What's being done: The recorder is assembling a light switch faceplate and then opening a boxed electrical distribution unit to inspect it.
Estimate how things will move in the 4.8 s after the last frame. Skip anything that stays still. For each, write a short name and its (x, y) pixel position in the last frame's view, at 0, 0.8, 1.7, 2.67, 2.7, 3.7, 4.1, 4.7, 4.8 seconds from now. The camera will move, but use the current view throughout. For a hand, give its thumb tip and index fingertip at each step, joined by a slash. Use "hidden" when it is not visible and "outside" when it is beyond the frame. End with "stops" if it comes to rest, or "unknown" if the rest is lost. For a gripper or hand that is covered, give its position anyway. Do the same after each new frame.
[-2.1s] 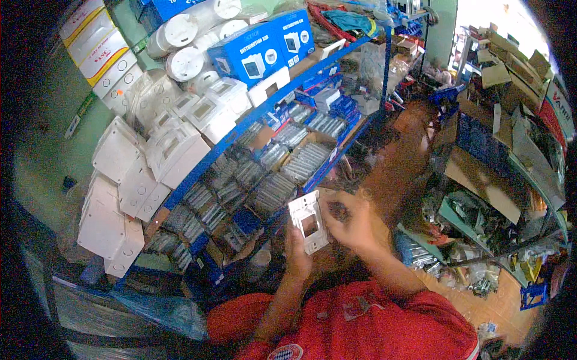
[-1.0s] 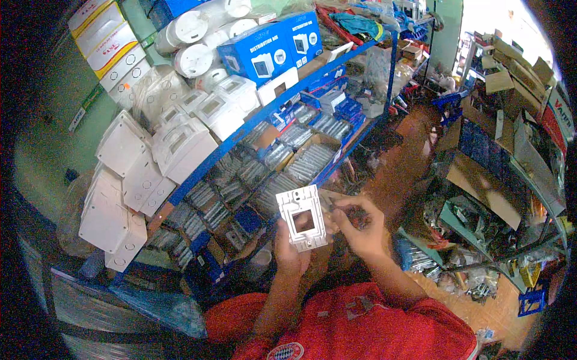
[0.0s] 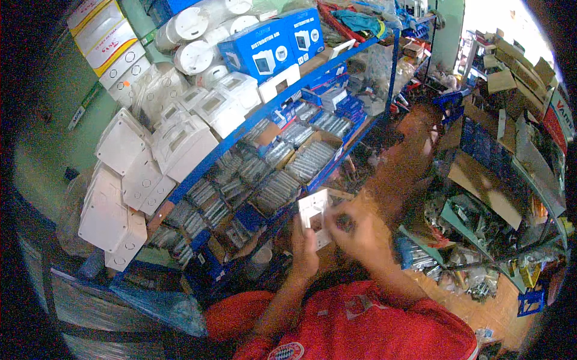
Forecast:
white switch mounting plate: (315, 220) (307, 215) (313, 220) (294, 208) (294, 207) (293, 210) (291, 210) (295, 213) (297, 213)
small dark cleaning cloth: (342, 222) (347, 222) (341, 226) (359, 220) (358, 222) (332, 241) (330, 238) (340, 236) (343, 233)
left hand: (303, 228)/(310, 207) (281, 215)/(303, 204) (299, 227)/(306, 208) (270, 210)/(299, 198) (271, 210)/(299, 197) (274, 217)/(304, 201) (272, 218)/(299, 206) (274, 221)/(302, 221) (275, 222)/(304, 225)
right hand: (329, 218)/(334, 213) (332, 220)/(335, 215) (332, 219)/(337, 214) (340, 222)/(341, 217) (339, 224)/(340, 218) (321, 240)/(319, 229) (323, 236)/(322, 224) (323, 236)/(330, 228) (325, 234)/(330, 227)

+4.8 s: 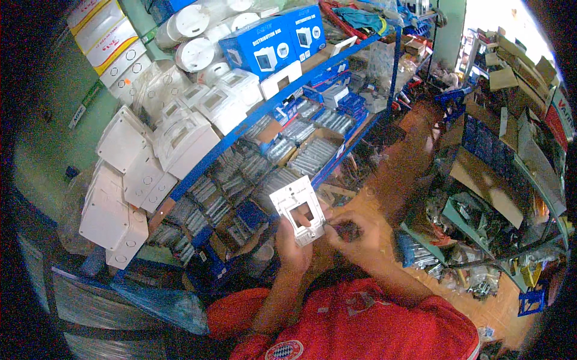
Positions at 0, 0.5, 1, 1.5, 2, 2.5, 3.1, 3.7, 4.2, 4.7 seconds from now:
white switch mounting plate: (299, 211) (303, 214) (300, 212) (310, 221) (313, 219) (317, 218) (318, 218) (321, 223) stops
small dark cleaning cloth: (345, 230) (343, 229) (349, 230) (350, 215) (340, 215) (339, 218) (330, 224) (360, 202) (345, 218) (333, 216)
left hand: (278, 220)/(306, 222) (284, 225)/(307, 226) (281, 219)/(305, 221) (289, 226)/(317, 227) (306, 231)/(312, 217) (313, 230)/(309, 210) (310, 225)/(313, 210) (300, 224)/(326, 226) (300, 226)/(323, 225) (307, 222)/(322, 216)
right hand: (327, 232)/(333, 224) (327, 228)/(332, 221) (331, 231)/(334, 221) (333, 214)/(335, 204) (320, 215)/(324, 208) (325, 215)/(327, 205) (326, 217)/(328, 209) (345, 200)/(346, 200) (330, 218)/(330, 206) (330, 220)/(327, 206)

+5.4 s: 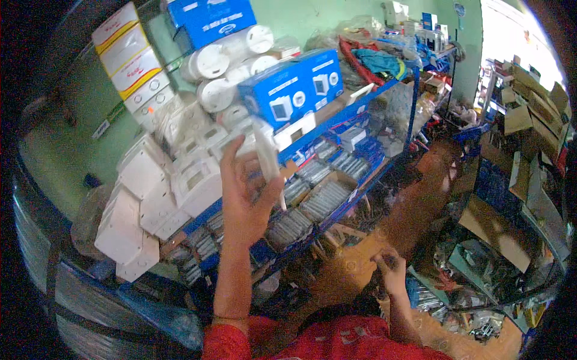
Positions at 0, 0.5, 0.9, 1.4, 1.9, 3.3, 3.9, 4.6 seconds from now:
white switch mounting plate: (267, 157) (336, 91) (328, 105) (326, 110) stops
white faceplate cover frame: (361, 93) (361, 93) (361, 93) (361, 93) (361, 93) (419, 180) (390, 213) (350, 262)
small dark cleaning cloth: (382, 274) (407, 262) (421, 233) (420, 234) (424, 234) (427, 189) (380, 223) (376, 255)
left hand: (287, 177)/(247, 140) (334, 106)/(327, 79) (319, 109)/(318, 99) (317, 107)/(315, 106) (322, 111)/(312, 113) (412, 208)/(409, 188) (365, 260)/(367, 233) (325, 291)/(340, 263)
right hand: (378, 257)/(379, 258) (409, 244)/(410, 245) (420, 221)/(422, 220) (416, 222)/(416, 223) (420, 219)/(421, 219) (443, 194)/(430, 176) (373, 256)/(364, 230) (367, 260)/(367, 252)

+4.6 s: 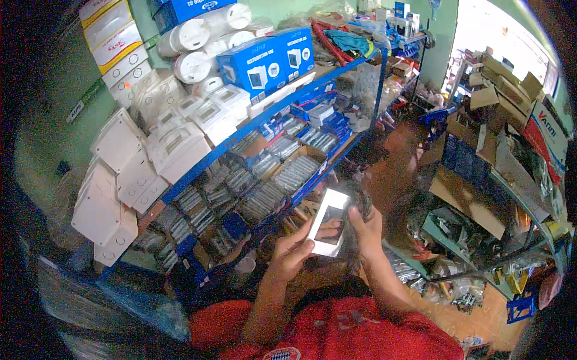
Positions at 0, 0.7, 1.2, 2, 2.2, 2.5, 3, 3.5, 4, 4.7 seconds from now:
white faceplate cover frame: (329, 223) (323, 224) (322, 228) (322, 238) (332, 236) (295, 222) (279, 222) (295, 234) (307, 239) (291, 228)
small dark cleaning cloth: (357, 205) (357, 210) (354, 218) (363, 205) (351, 206) (304, 229) (332, 239) (344, 233) (325, 243) (298, 266)
left hand: (313, 240)/(323, 215) (305, 241)/(305, 217) (308, 246)/(308, 223) (301, 247)/(304, 230) (312, 241)/(312, 225) (278, 233)/(302, 220) (237, 223)/(291, 210) (252, 236)/(308, 225) (255, 239)/(302, 228) (252, 242)/(299, 221)
right hand: (349, 209)/(348, 203) (348, 209)/(351, 200) (359, 201)/(359, 200) (376, 183)/(367, 182) (362, 192)/(346, 192) (304, 246)/(305, 220) (332, 240)/(336, 233) (335, 234)/(347, 226) (313, 241)/(320, 233) (296, 269)/(290, 254)

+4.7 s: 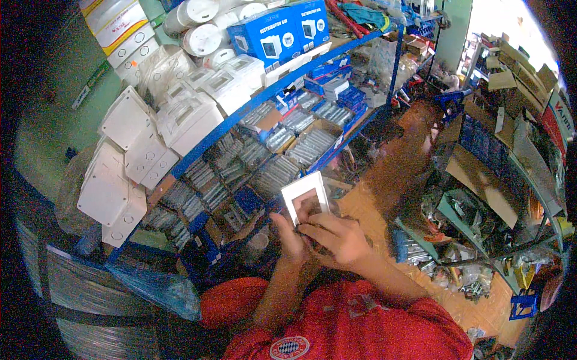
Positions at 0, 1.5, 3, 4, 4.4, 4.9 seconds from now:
white faceplate cover frame: (307, 202) (315, 214) (315, 215) (323, 216) (319, 205) (304, 187)
small dark cleaning cloth: (316, 241) (337, 208) (333, 229) (337, 238) (347, 221) (335, 217)
left hand: (267, 215)/(317, 193) (282, 225)/(313, 197) (288, 218)/(318, 201) (294, 215)/(325, 205) (294, 206)/(323, 189) (277, 192)/(310, 169)
right hand: (313, 244)/(307, 228) (330, 212)/(332, 194) (332, 237)/(330, 217) (335, 249)/(333, 233) (340, 226)/(342, 208) (330, 230)/(326, 210)

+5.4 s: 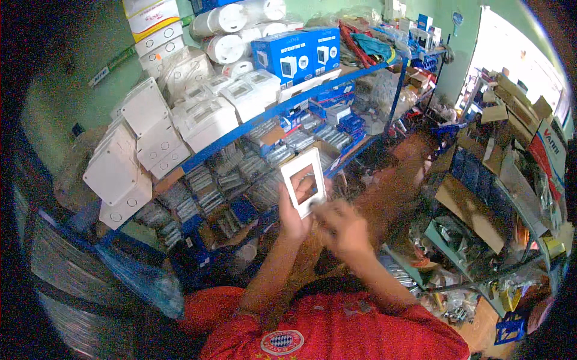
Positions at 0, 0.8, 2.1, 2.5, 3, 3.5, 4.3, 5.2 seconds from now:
white faceplate cover frame: (304, 183) (304, 200) (341, 66) (332, 75) (328, 79) (328, 79) (328, 79) hidden
small dark cleaning cloth: (325, 221) (314, 234) (404, 195) (400, 193) (404, 194) (418, 199) (417, 200) (415, 195)
red hacksaw frame: (352, 45) (352, 45) (352, 45) (352, 45) (352, 45) (341, 44) (338, 41) (353, 46)
left hand: (271, 183)/(309, 167) (283, 193)/(312, 186) (347, 61)/(341, 55) (343, 70)/(337, 68) (358, 58)/(346, 53) (347, 58)/(339, 56) (334, 56)/(329, 55) (359, 53)/(353, 49)
right hand: (321, 230)/(318, 210) (309, 243)/(307, 222) (399, 190)/(400, 186) (394, 188)/(395, 184) (400, 188)/(401, 186) (416, 190)/(417, 188) (416, 194)/(416, 191) (414, 188)/(415, 186)

